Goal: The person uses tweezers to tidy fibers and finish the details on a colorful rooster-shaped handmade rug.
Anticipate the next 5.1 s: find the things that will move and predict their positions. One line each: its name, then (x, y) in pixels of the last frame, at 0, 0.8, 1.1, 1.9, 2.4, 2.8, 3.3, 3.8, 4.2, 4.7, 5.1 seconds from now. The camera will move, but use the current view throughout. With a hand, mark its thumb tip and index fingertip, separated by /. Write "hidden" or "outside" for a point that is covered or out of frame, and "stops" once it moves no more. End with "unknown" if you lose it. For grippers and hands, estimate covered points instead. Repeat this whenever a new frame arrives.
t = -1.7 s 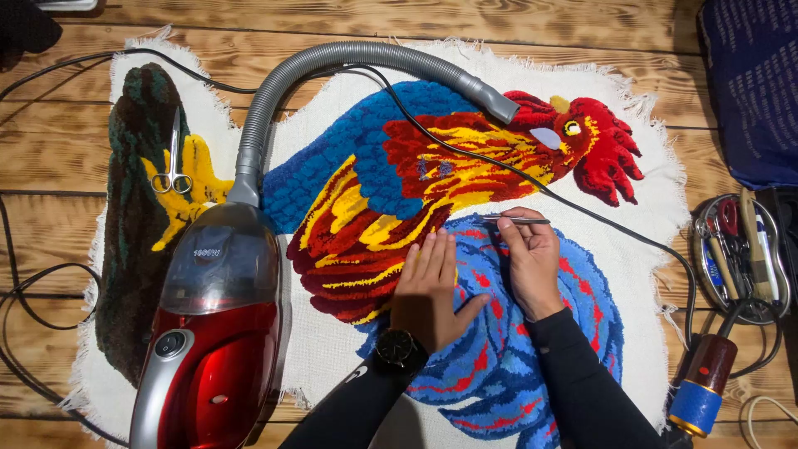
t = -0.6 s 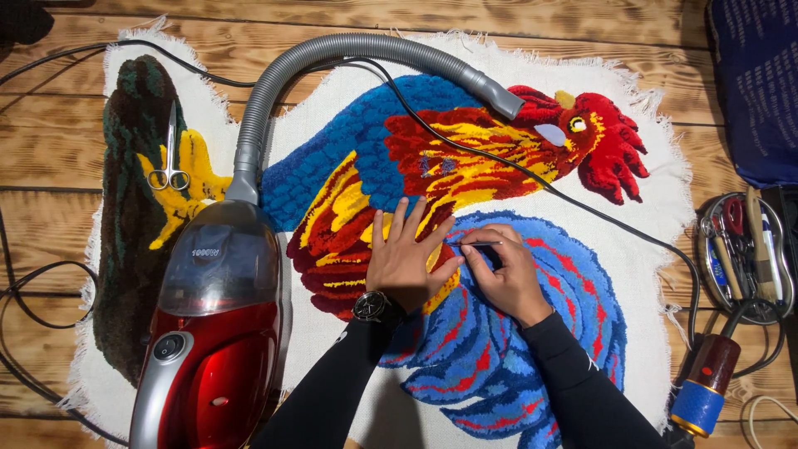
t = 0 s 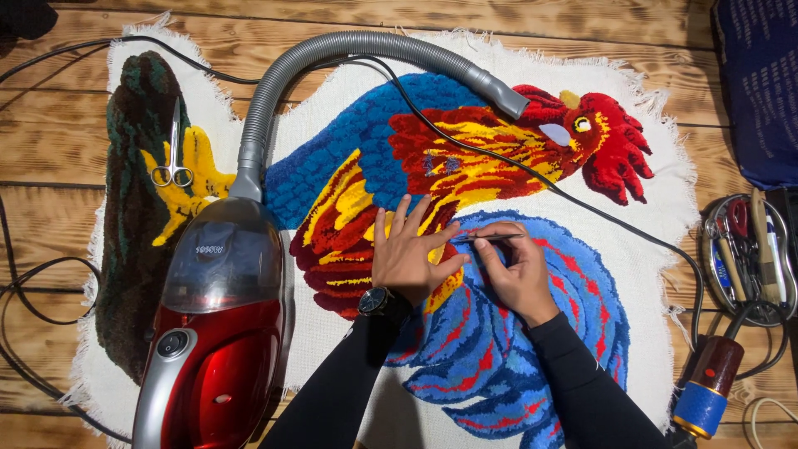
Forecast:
metal tweezers: (489, 238) (485, 239) (477, 242) (481, 241) (514, 226) (524, 219) (526, 218) (531, 215) (527, 213) (500, 248) (498, 248)
left hand: (467, 262)/(457, 225) (466, 262)/(456, 224) (465, 262)/(456, 225) (467, 262)/(457, 224) (460, 248)/(459, 237) (436, 183)/(434, 181) (444, 211)/(440, 211) (477, 249)/(472, 245) (448, 170)/(431, 128) (479, 264)/(453, 198) (479, 266)/(460, 210)
right hand: (481, 244)/(480, 235) (475, 245)/(475, 237) (467, 250)/(469, 240) (472, 246)/(474, 239) (502, 230)/(504, 220) (512, 223)/(513, 212) (516, 219)/(515, 210) (525, 215)/(523, 207) (520, 216)/(518, 208) (486, 255)/(485, 245) (485, 258)/(483, 247)

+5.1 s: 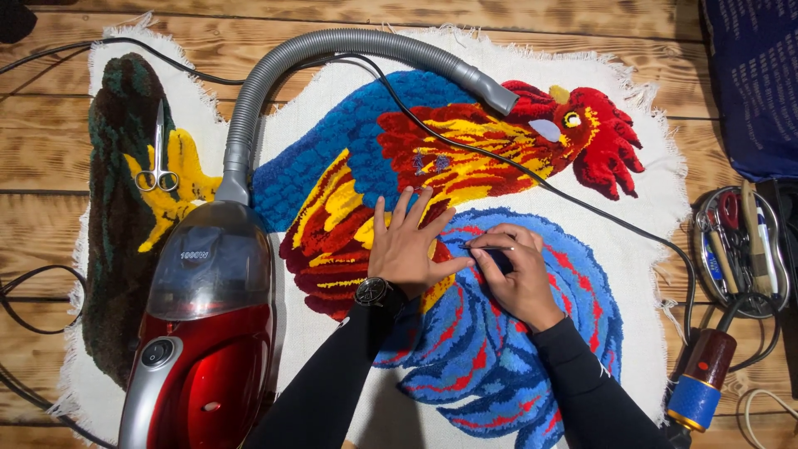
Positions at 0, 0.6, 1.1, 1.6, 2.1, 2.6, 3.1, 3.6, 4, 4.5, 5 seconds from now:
metal tweezers: (489, 247) (495, 242) (510, 236) (488, 245) (489, 244) (504, 239) (509, 234) (508, 233) (496, 239) (485, 242) (483, 243)
left hand: (470, 265)/(450, 209) (471, 266)/(453, 217) (471, 265)/(454, 217) (470, 265)/(453, 217) (470, 265)/(453, 217) (471, 265)/(453, 218) (464, 254)/(460, 229) (446, 181)/(423, 144) (453, 242)/(435, 193) (450, 242)/(434, 194) (443, 241)/(432, 195)
right hand: (476, 256)/(474, 246) (482, 250)/(482, 241) (496, 241)/(496, 233) (473, 253)/(473, 244) (476, 251)/(475, 243) (491, 244)/(490, 237) (495, 239)/(499, 228) (493, 239)/(497, 228) (481, 245)/(484, 234) (475, 248)/(477, 240) (472, 250)/(474, 240)

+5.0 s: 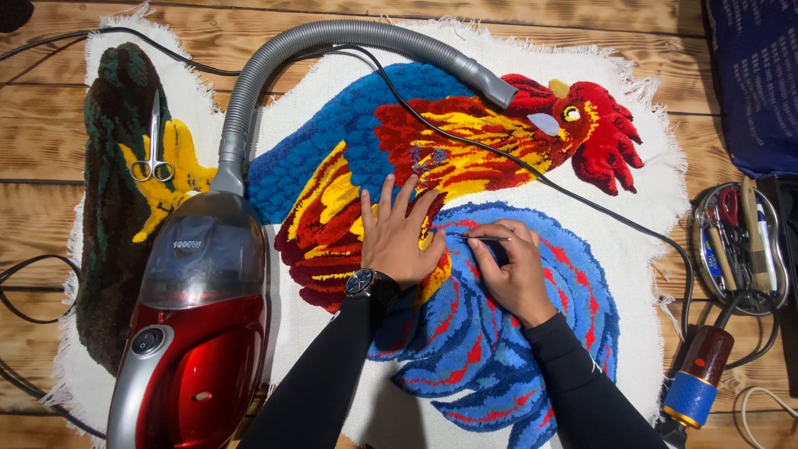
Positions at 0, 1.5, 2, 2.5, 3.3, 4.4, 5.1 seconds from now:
metal tweezers: (481, 238) (499, 232) (490, 241) (491, 238) (496, 237) (543, 215) (546, 215)
left hand: (441, 236)/(431, 190) (454, 232)/(454, 227) (443, 213)/(425, 160) (451, 237)/(434, 180) (453, 238)/(432, 181) (481, 225)/(443, 157) (495, 352)/(504, 293)
right hand: (471, 245)/(472, 236) (485, 239)/(486, 231) (475, 249)/(476, 241) (479, 245)/(481, 238) (485, 243)/(486, 237) (531, 217)/(534, 206) (537, 216)/(537, 205)

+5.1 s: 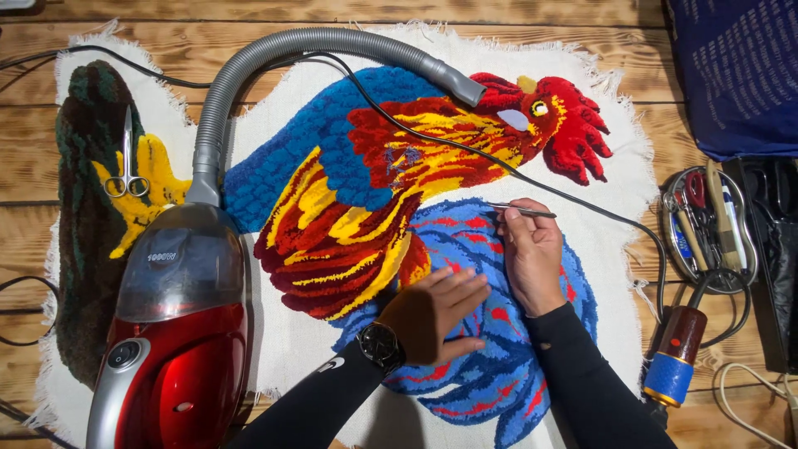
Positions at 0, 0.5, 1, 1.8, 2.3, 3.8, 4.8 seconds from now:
metal tweezers: (522, 211) (503, 255) stops
left hand: (480, 348)/(485, 290) (469, 334)/(470, 264) (468, 323)/(462, 269) (469, 319)/(465, 268) (471, 320)/(465, 270) (471, 318)/(454, 254) (472, 319)/(453, 255)
right hand: (513, 212)/(513, 202) (486, 260)/(490, 249) (480, 268)/(479, 256) (488, 263)/(491, 254) (481, 265)/(481, 256) (481, 261)/(482, 254) (485, 261)/(487, 253)

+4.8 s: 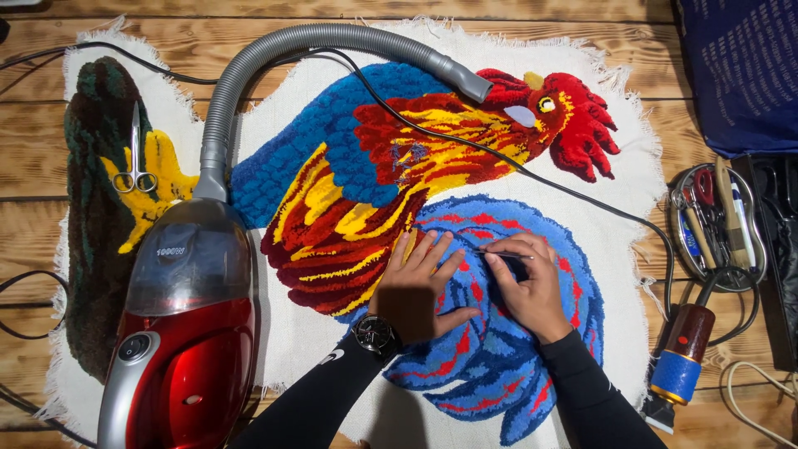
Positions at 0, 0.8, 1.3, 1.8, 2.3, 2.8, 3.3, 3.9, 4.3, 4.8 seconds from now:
metal tweezers: (505, 254) (538, 239) (536, 239) (538, 238) (545, 235) (551, 233) (560, 235) (532, 223) (498, 207) (486, 206)
left hand: (476, 316)/(458, 251) (440, 195)/(436, 196) (460, 216)/(424, 159) (475, 281)/(463, 233) (483, 294)/(456, 231) (511, 364)/(494, 286) (475, 293)/(433, 225) (482, 287)/(437, 217) (432, 230)/(413, 194) (433, 213)/(394, 144)
right hand: (489, 258)/(491, 250) (520, 241)/(527, 231) (518, 242)/(524, 232) (521, 240)/(526, 231) (531, 236)/(536, 228) (537, 233)/(540, 225) (549, 232)/(550, 223) (512, 225)/(517, 213) (481, 213)/(486, 201) (471, 214)/(475, 202)

